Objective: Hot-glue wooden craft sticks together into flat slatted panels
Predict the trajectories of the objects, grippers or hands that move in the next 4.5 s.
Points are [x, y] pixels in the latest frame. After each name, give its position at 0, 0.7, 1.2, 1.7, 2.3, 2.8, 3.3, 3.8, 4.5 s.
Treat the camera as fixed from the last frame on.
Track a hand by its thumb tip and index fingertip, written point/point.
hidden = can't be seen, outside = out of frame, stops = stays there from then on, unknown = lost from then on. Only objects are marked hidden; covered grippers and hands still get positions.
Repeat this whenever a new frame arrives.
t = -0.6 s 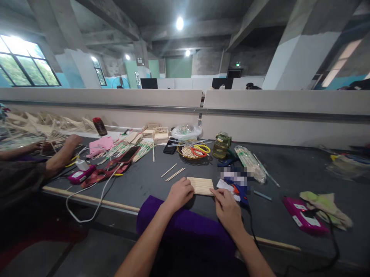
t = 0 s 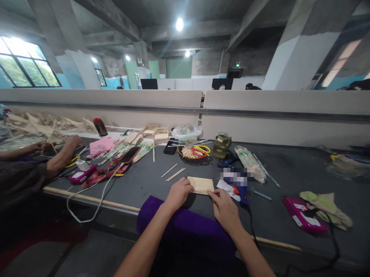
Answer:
left hand: [192, 190]/[194, 194] [188, 187]/[192, 189] [186, 191]/[191, 193] [186, 190]/[190, 194] [188, 190]/[189, 195] [187, 191]/[190, 194] [187, 191]/[190, 194] [187, 192]/[190, 195] [185, 190]/[186, 192]

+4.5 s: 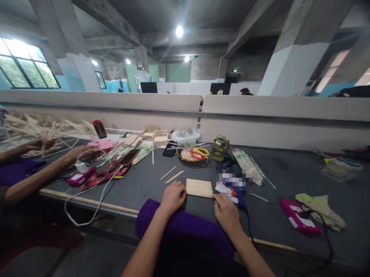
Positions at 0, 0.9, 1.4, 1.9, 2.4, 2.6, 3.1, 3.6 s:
blue hot glue gun: [238, 194] [238, 194] [238, 194] [239, 191] [240, 191] [241, 189] [233, 186] [239, 192]
wooden craft stick: [176, 177] [178, 174] [187, 178] stops
left hand: [184, 192]/[185, 194] [175, 182]/[177, 183] [192, 194]/[189, 197] [191, 195]/[189, 198] [191, 194]/[190, 199] [191, 194]/[190, 198] [191, 194]/[189, 198] [189, 193]/[191, 193]
right hand: [218, 202]/[212, 196] [210, 203]/[205, 194] [210, 202]/[205, 194] [240, 196]/[244, 195] [241, 195]/[242, 199] [243, 194]/[244, 196] [230, 193]/[230, 188] [214, 194]/[211, 191]

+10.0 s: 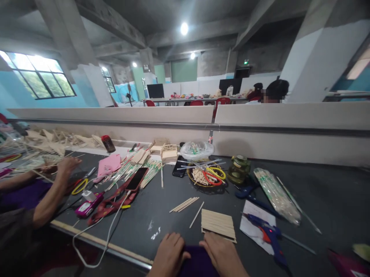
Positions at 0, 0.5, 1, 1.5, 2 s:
purple cloth: [195, 262] [203, 273] outside outside outside
left hand: [192, 258]/[183, 252] [189, 245]/[183, 248] outside/[178, 261] outside/[183, 274] [168, 276]/[184, 248]
right hand: [205, 244]/[207, 249] [225, 258]/[221, 248] unknown

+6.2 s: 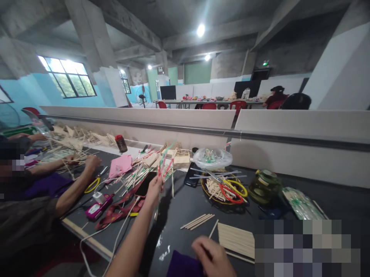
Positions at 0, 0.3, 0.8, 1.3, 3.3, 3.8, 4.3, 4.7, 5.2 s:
chopsticks in red-printed wrapper: [161, 165] [176, 182] [174, 188] [183, 199] hidden hidden hidden [163, 181] [168, 192]
chopsticks in red-printed wrapper: [168, 167] [189, 180] [221, 209] [220, 223] [211, 137] [218, 134] [289, 149] [318, 180] [261, 192]
green flexible strip: [168, 151] [187, 169] [204, 175] [207, 186] [203, 146] [216, 138] [283, 148] [316, 180] outside
left hand: [162, 175]/[163, 182] [178, 193]/[177, 199] [174, 200]/[173, 205] [184, 209]/[187, 213] unknown
right hand: [197, 235]/[192, 244] [199, 198]/[198, 192] [225, 195]/[222, 202] [217, 207]/[213, 211] [209, 141]/[206, 144] [223, 138]/[220, 137] [290, 156]/[294, 156] [324, 189]/[333, 193] [263, 196]/[256, 197]

